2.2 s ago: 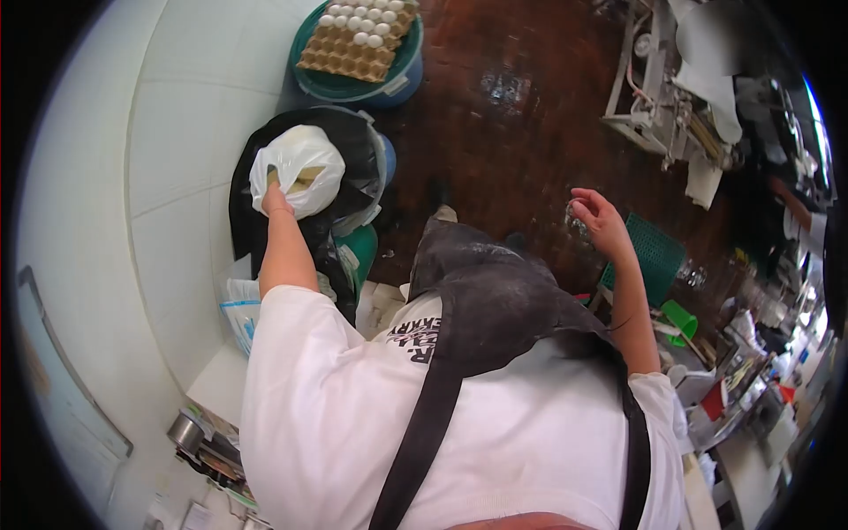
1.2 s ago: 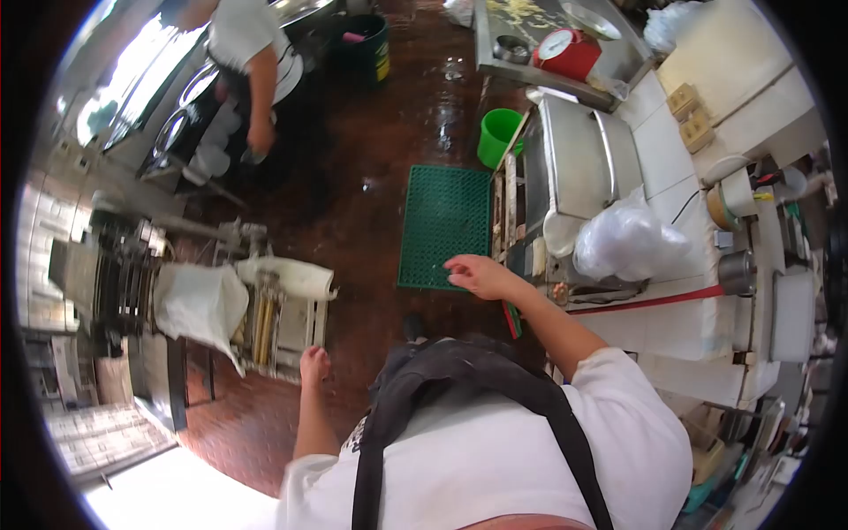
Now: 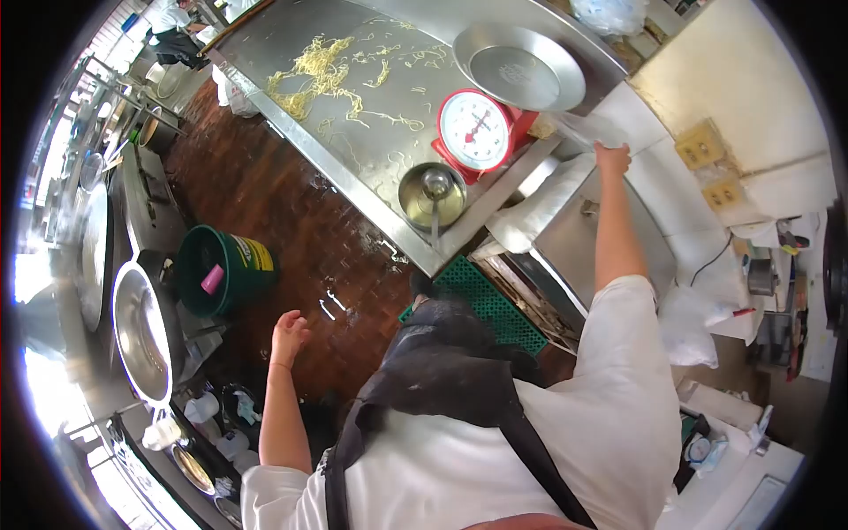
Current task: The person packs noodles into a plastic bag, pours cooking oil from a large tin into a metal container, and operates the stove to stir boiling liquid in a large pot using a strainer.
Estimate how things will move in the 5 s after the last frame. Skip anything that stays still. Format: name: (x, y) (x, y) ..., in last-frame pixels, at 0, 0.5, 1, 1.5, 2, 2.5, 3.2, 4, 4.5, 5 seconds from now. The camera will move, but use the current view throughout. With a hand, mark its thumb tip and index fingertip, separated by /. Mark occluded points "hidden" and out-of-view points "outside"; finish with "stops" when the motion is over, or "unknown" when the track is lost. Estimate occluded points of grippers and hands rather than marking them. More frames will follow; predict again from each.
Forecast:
clear plastic bag: hidden hidden hidden outside outside outside outside (296, 51) (305, 63) hidden
left hand: (303, 321)/(301, 313) (270, 324)/(274, 326) (245, 145)/(247, 142) (226, 180)/(226, 182) (248, 91)/(250, 95) outside outside (266, 50)/(278, 46) (271, 67)/(284, 64) unknown
right hand: (595, 142)/(622, 147) (591, 116)/(585, 120) outside outside unknown

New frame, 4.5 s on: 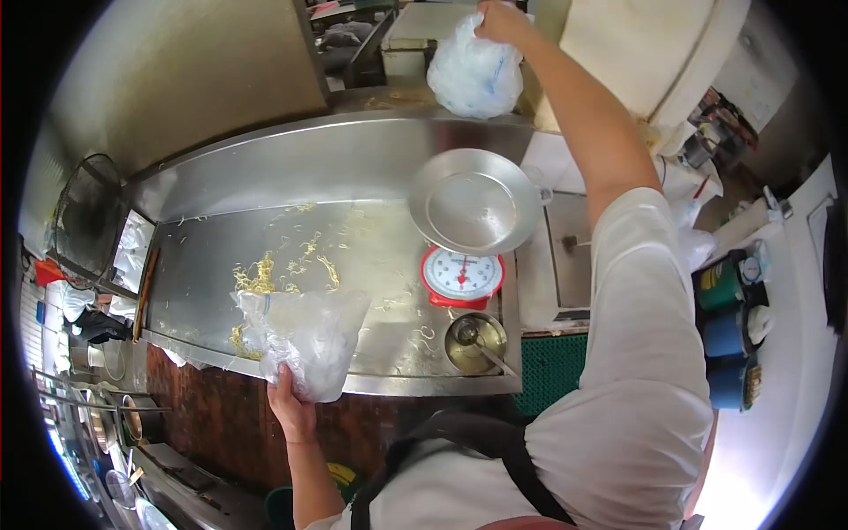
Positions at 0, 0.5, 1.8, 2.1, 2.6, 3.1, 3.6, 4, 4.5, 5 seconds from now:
clear plastic bag: (305, 339) hidden (687, 303) (695, 306) (703, 298) (674, 246) (628, 266) (630, 271) (655, 295) (672, 305)
bundle of plastic bags with blue print: (474, 72) hidden (700, 239) (700, 239) (700, 239) (663, 240) (632, 241) (631, 241) (645, 245) (657, 239)

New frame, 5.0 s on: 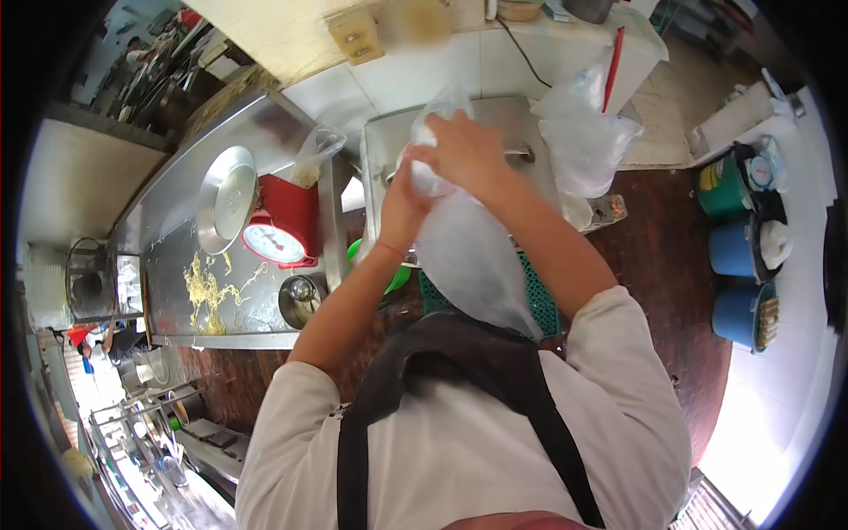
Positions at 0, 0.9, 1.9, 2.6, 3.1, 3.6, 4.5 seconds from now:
clear plastic bag: (470, 258) (411, 301) (212, 398) (191, 382) (199, 369) (168, 338) (166, 350)
bundle of plastic bags with blue print: (435, 156) (512, 92) (510, 85) (510, 85) (510, 85) hidden hidden
pile of yellow noodles: (204, 291) (204, 291) (204, 291) (201, 297) (212, 311) stops
left hand: (437, 192)/(412, 150) (355, 288)/(358, 279) (207, 404)/(203, 399) (185, 380)/(188, 376) (179, 369)/(184, 367) (148, 330)/(152, 327) (155, 341)/(159, 339)
right hand: (417, 152)/(436, 123) (507, 47)/(523, 31) (201, 391)/(199, 384) (193, 298)/(192, 282) (223, 214)/(230, 200) (233, 230)/(234, 217) (196, 231)/(194, 219)

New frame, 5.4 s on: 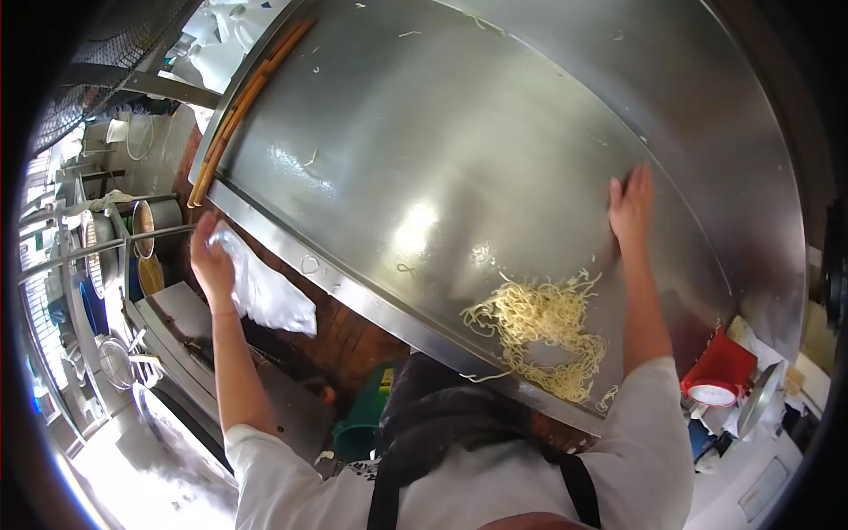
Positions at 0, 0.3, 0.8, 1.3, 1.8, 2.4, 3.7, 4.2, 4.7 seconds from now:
clear plastic bag: (265, 289) (236, 240) (231, 268) (251, 320) (238, 283) (234, 236) (227, 230) (213, 239) (206, 266)
pair of long wooden sticks: (241, 106) (250, 95) (236, 123) (204, 181) (219, 157) (222, 151) (220, 136) (249, 112) (249, 112)
left hand: (218, 237)/(209, 215) (207, 191)/(198, 169) (203, 227)/(201, 216) (215, 307)/(213, 294) (210, 255)/(205, 242) (207, 196)/(204, 191) (202, 200)/(197, 179) (176, 231)/(165, 211) (174, 271)/(168, 264)
right hand: (613, 180)/(636, 165) (481, 61)/(503, 36) (359, 13)/outside (317, 188)/(289, 172) (297, 191)/(279, 168) (298, 277)/(277, 260) (399, 176)/(379, 149) (385, 220)/(356, 199) (377, 270)/(358, 261)

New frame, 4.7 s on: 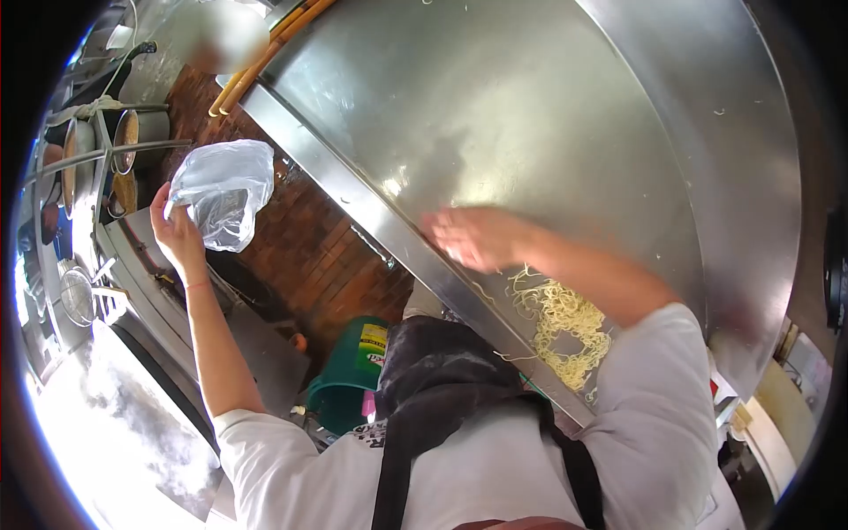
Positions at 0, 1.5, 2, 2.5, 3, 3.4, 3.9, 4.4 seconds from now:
clear plastic bag: (223, 192) (473, 394) (512, 413) (495, 408) (480, 420) (472, 428) (482, 422) (465, 423)
pile of yellow noodles: (567, 325) (599, 354) (563, 348) (571, 344) (571, 344) (571, 344) (576, 348) (576, 352)
left hand: (179, 195)/(171, 184) (462, 370)/(464, 357) (524, 383)/(520, 371) (506, 377)/(501, 367) (503, 389)/(498, 380) (495, 409)/(490, 398) (505, 408)/(501, 396) (479, 409)/(473, 400)
right hand: (451, 237)/(431, 222) (639, 349)/(628, 333) (588, 327)/(587, 302) (653, 325)/(661, 314) (641, 401)/(645, 403) (639, 392)/(647, 391) (606, 389)/(615, 375) (583, 397)/(587, 394)

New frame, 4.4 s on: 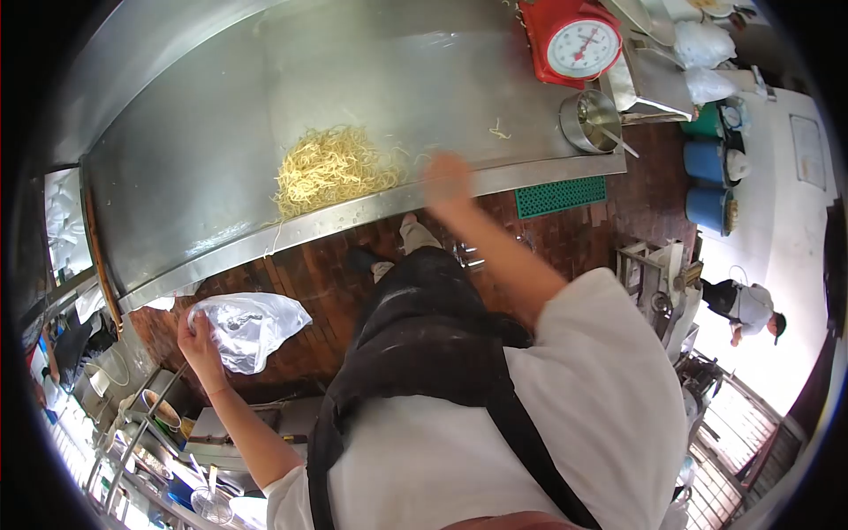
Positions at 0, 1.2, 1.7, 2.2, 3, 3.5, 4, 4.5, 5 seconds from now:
clear plastic bag: (249, 327) (244, 355) (221, 354) (175, 124) (310, 104) (313, 104) (305, 110) (306, 101) (299, 99)
pile of yellow noodles: (331, 171) (319, 169) (307, 176) (302, 184) (321, 144) (322, 148) (319, 113) (319, 104) (312, 106)
left hand: (197, 311)/(202, 308) (197, 352)/(204, 351) (181, 351)/(188, 347) (112, 140)/(131, 125) (275, 104)/(279, 111) (273, 107)/(284, 113) (257, 103)/(266, 125) (256, 91)/(270, 110) (251, 85)/(265, 96)
right hand: (433, 174)/(436, 167) (259, 223)/(246, 199) (304, 188)/(293, 149) (318, 192)/(304, 172) (312, 88)/(314, 86) (297, 156)/(307, 156) (343, 116)/(339, 109) (330, 156)/(344, 147) (365, 159)/(368, 135)

